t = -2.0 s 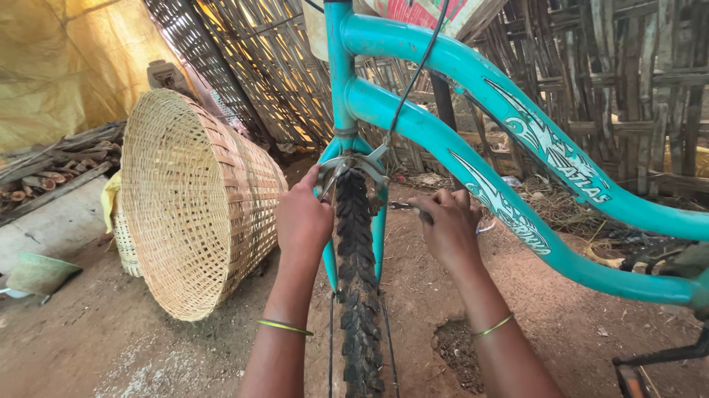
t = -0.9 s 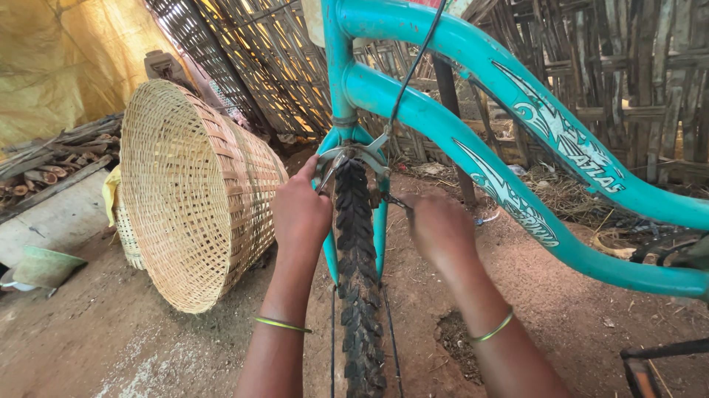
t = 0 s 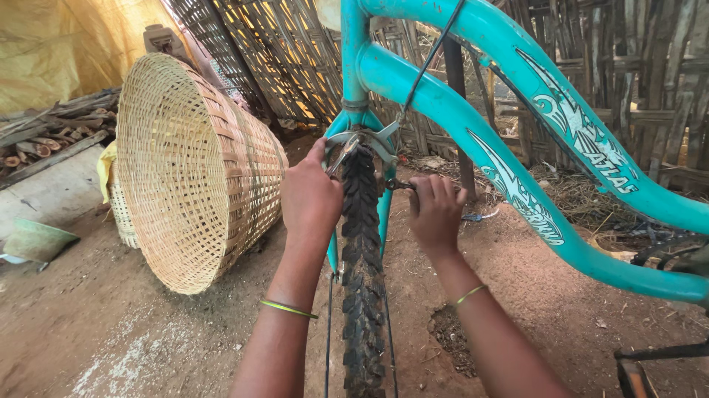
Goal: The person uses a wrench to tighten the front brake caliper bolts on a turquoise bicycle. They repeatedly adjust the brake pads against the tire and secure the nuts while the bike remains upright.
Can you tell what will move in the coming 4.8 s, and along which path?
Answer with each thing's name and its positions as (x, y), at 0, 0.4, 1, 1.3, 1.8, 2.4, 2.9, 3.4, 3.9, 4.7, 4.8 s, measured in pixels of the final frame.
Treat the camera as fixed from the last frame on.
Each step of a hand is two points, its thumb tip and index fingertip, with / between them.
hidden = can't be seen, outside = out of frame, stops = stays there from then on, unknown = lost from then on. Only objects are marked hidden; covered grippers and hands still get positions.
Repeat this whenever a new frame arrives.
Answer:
double open-ended steel wrench: (412, 187) (403, 195) (409, 192) (411, 194) (408, 195) (407, 198) (414, 204) (396, 237) (428, 207) (433, 211) (433, 204)
left hand: (322, 182)/(321, 138) (321, 180)/(322, 136) (326, 168)/(324, 137) (328, 163)/(323, 138) (326, 164)/(322, 138) (326, 166)/(319, 137) (324, 170)/(321, 136) (321, 174)/(322, 135) (326, 169)/(324, 134) (322, 177)/(322, 137) (322, 177)/(323, 137)
right hand: (407, 186)/(412, 182) (403, 194)/(410, 193) (406, 195)/(409, 191) (408, 197)/(413, 190) (408, 196)/(412, 191) (418, 206)/(411, 196) (419, 211)/(416, 212) (392, 232)/(386, 233) (422, 214)/(423, 207) (433, 220)/(427, 204) (441, 217)/(432, 203)

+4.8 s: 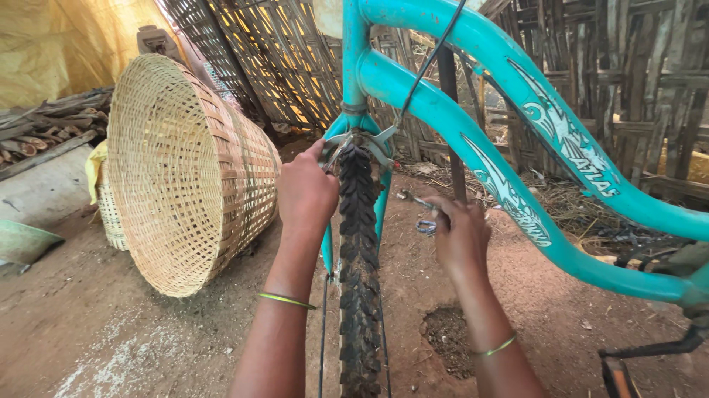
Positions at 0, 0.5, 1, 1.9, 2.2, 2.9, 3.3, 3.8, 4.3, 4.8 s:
double open-ended steel wrench: (427, 205) (411, 188) (414, 192) (414, 203) (413, 207) (385, 215) (386, 212) (397, 215) (385, 215) (383, 221)
right hand: (435, 217)/(426, 203) (421, 193)/(410, 183) (418, 197)/(409, 185) (415, 202)/(406, 200) (415, 212)/(419, 188) (387, 229)/(390, 203) (398, 228)/(391, 199) (397, 222)/(398, 193) (378, 224)/(386, 193) (383, 227)/(385, 200)

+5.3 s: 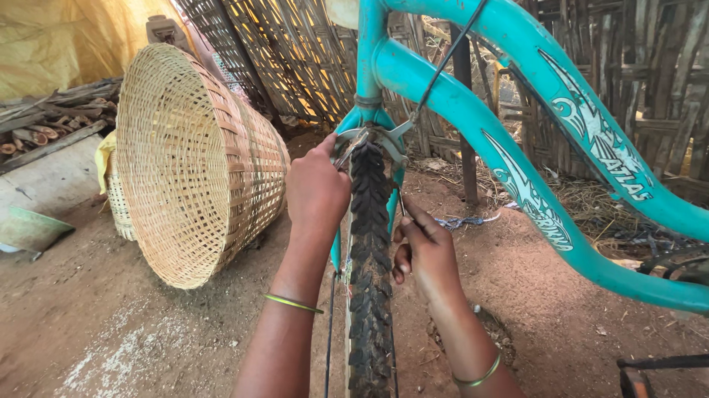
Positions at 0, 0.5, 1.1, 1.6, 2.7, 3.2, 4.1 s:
double open-ended steel wrench: (403, 214) (399, 211) (403, 208) (419, 199) (424, 189) (420, 191) (418, 190)
shiny silver spanner: (343, 157) (342, 158) (342, 158) (341, 157) (341, 158) (342, 152) (283, 169)
left hand: (330, 173)/(331, 132) (328, 174)/(330, 134) (328, 174)/(330, 133) (325, 170)/(329, 132) (329, 172)/(331, 131) (328, 169)/(329, 131) (278, 184)/(288, 185)
right hand: (405, 222)/(404, 196) (402, 217)/(397, 197) (400, 215)/(400, 214) (415, 202)/(408, 192) (422, 193)/(413, 178) (414, 192)/(411, 184) (414, 193)/(422, 190)

